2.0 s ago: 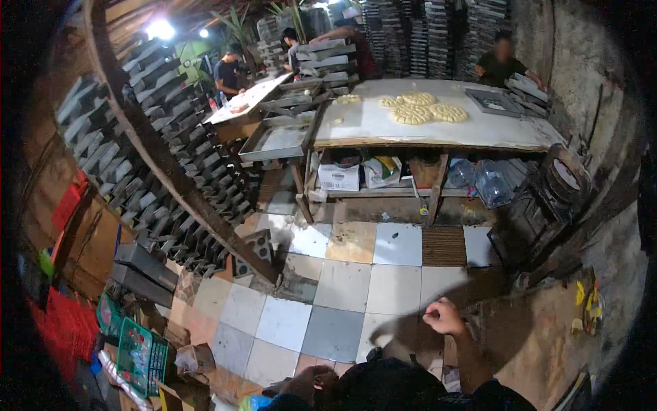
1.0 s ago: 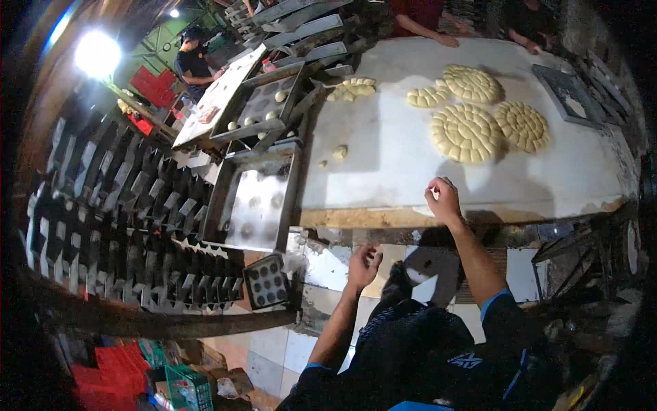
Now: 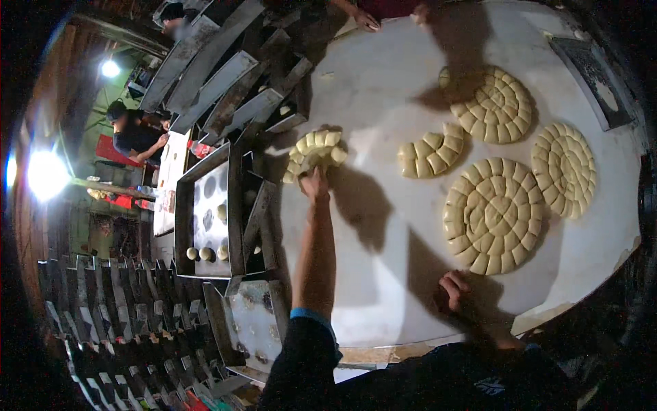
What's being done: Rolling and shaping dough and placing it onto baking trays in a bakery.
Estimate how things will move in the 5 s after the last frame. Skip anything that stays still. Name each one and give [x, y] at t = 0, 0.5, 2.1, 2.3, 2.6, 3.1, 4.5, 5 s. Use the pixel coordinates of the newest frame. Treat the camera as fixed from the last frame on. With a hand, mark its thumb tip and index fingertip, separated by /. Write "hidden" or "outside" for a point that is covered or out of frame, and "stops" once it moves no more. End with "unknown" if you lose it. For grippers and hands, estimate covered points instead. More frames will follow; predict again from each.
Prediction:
pale dough ball: hidden [365, 292] hidden hidden [425, 285] hidden hidden hidden
left hand: [316, 170]/[310, 163] [360, 295]/[359, 291] [374, 312]/[371, 304] [331, 297]/[334, 291] [355, 316]/[357, 305] [359, 323]/[356, 312] [367, 319]/[366, 311] [357, 323]/[355, 309]
right hand: [438, 289]/[442, 288] [417, 283]/[417, 277] [417, 307]/[419, 304] [403, 269]/[403, 267] [419, 276]/[420, 273] [426, 278]/[430, 280] [415, 314]/[415, 311] [408, 311]/[407, 308]

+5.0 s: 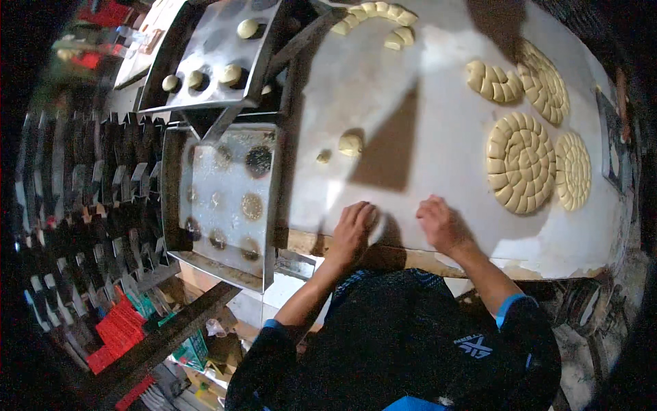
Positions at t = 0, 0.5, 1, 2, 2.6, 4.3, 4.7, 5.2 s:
pale dough ball: hidden [363, 211] [357, 212] [344, 216] hidden [217, 236] [232, 129] [219, 26]
left hand: [362, 213]/[367, 196] [310, 209]/[283, 182] [229, 253]/[215, 252] [228, 252]/[217, 250] [357, 209]/[353, 189] [309, 265]/[301, 265] [346, 214]/[332, 199] [350, 220]/[337, 207]
right hand: [424, 216]/[423, 212] [359, 210]/[360, 192] [349, 182]/[350, 179] [337, 222]/[331, 206] [379, 207]/[367, 174] [221, 236]/[206, 231] [232, 138]/[227, 113] [218, 35]/[217, 22]

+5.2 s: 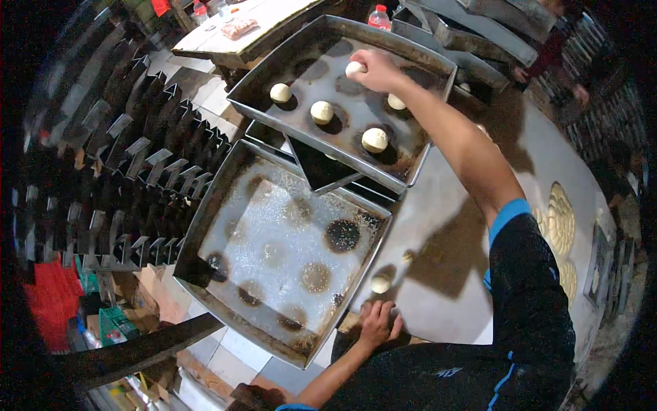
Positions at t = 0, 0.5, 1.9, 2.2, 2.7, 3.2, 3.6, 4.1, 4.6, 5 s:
empty metal baking tray: [282, 252] [282, 252] [282, 252] [282, 252] [282, 252] [282, 252] [280, 238] [284, 246] [296, 259] [294, 266]
pale dough ball: [380, 285] [380, 285] [409, 297] [429, 309] [413, 303] [414, 304] [416, 299] [419, 292] [386, 279] [344, 246]
left hand: [398, 314]/[391, 301] [383, 308]/[374, 304] [380, 296]/[373, 297] [376, 297]/[369, 300] [402, 302]/[392, 288] [419, 297]/[416, 282] [257, 312]/[233, 313] [273, 336]/[275, 335] [274, 344]/[268, 334] [268, 347]/[259, 332]
right hand: [348, 78]/[351, 63] [383, 215]/[384, 205] [404, 290]/[406, 288] [416, 311]/[416, 306] [416, 308]/[418, 280] [414, 309]/[420, 284] [426, 284]/[424, 264] [431, 282]/[423, 269] [389, 278]/[388, 254] [349, 244]/[338, 231]

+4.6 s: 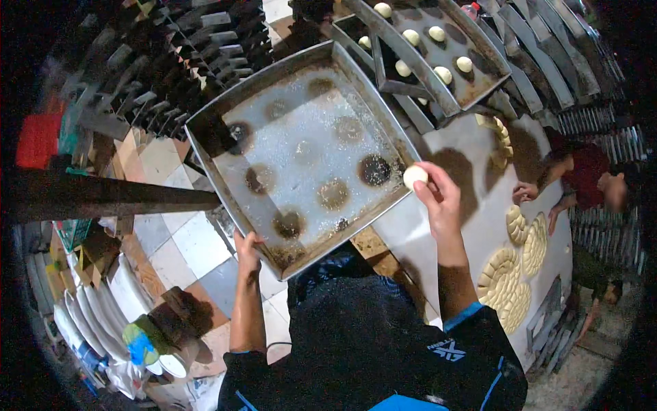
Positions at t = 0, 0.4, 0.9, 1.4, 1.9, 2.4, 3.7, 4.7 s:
empty metal baking tray: [306, 156] [305, 158] [304, 155] [302, 156] [290, 167] [280, 171] [325, 138] [325, 138]
pale dough ball: [415, 178] [376, 146] [367, 144] [417, 125] [488, 60] [479, 56] stops
left hand: [252, 230]/[248, 218] [248, 227]/[241, 211] [242, 231]/[234, 215] [246, 216]/[240, 205] [244, 231]/[234, 224] [236, 243]/[223, 226] [409, 235]/[410, 220] [393, 253]/[401, 248]
right hand: [415, 182]/[418, 163] [377, 150]/[374, 133] [372, 149]/[367, 132] [413, 135]/[405, 110] [480, 57]/[484, 54] [507, 87]/[514, 77] [419, 236]/[429, 227] [436, 282]/[440, 282]

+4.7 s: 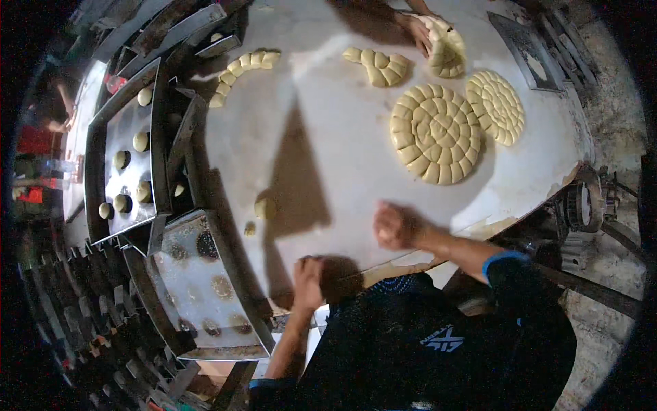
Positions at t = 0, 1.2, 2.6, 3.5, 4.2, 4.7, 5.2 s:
pale dough ball: hidden [348, 240] [337, 197] [324, 227] [249, 326] [235, 360] [222, 324]
left hand: [320, 261]/[319, 250] [283, 244]/[270, 235] [213, 339]/[207, 342] [233, 307]/[220, 304] [263, 321]/[237, 310] [234, 359]/[231, 340] [248, 376]/[243, 371]
right hand: [379, 226]/[381, 221] [347, 243]/[341, 230] [329, 188]/[326, 184] [326, 234]/[320, 204] [262, 320]/[226, 314] [243, 352]/[223, 347] [229, 316]/[219, 318]

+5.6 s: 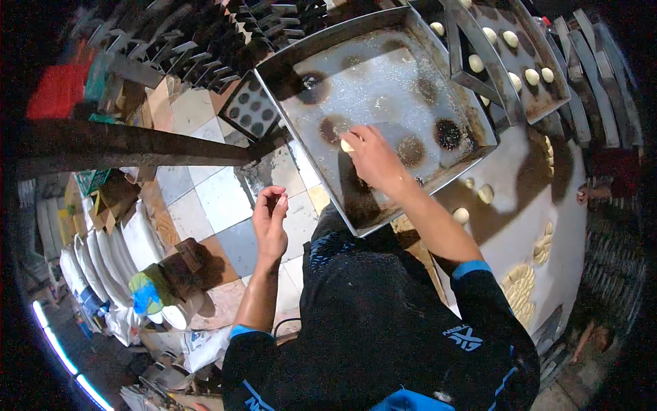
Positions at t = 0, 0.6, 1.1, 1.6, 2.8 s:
pale dough ball: [348, 144] [393, 107] [524, 51] [493, 7] [489, 7]
pale dough ball: [461, 216] [461, 216] [461, 216] [461, 216] [437, 218]
left hand: [283, 197]/[283, 189] [275, 184]/[277, 184] [256, 247]/[255, 248] [256, 235]/[252, 236] [243, 139]/[234, 136]
right hand: [353, 153]/[345, 138] [395, 120]/[384, 90] [511, 50]/[515, 43] [493, 13]/[501, 3] [434, 210]/[438, 211]

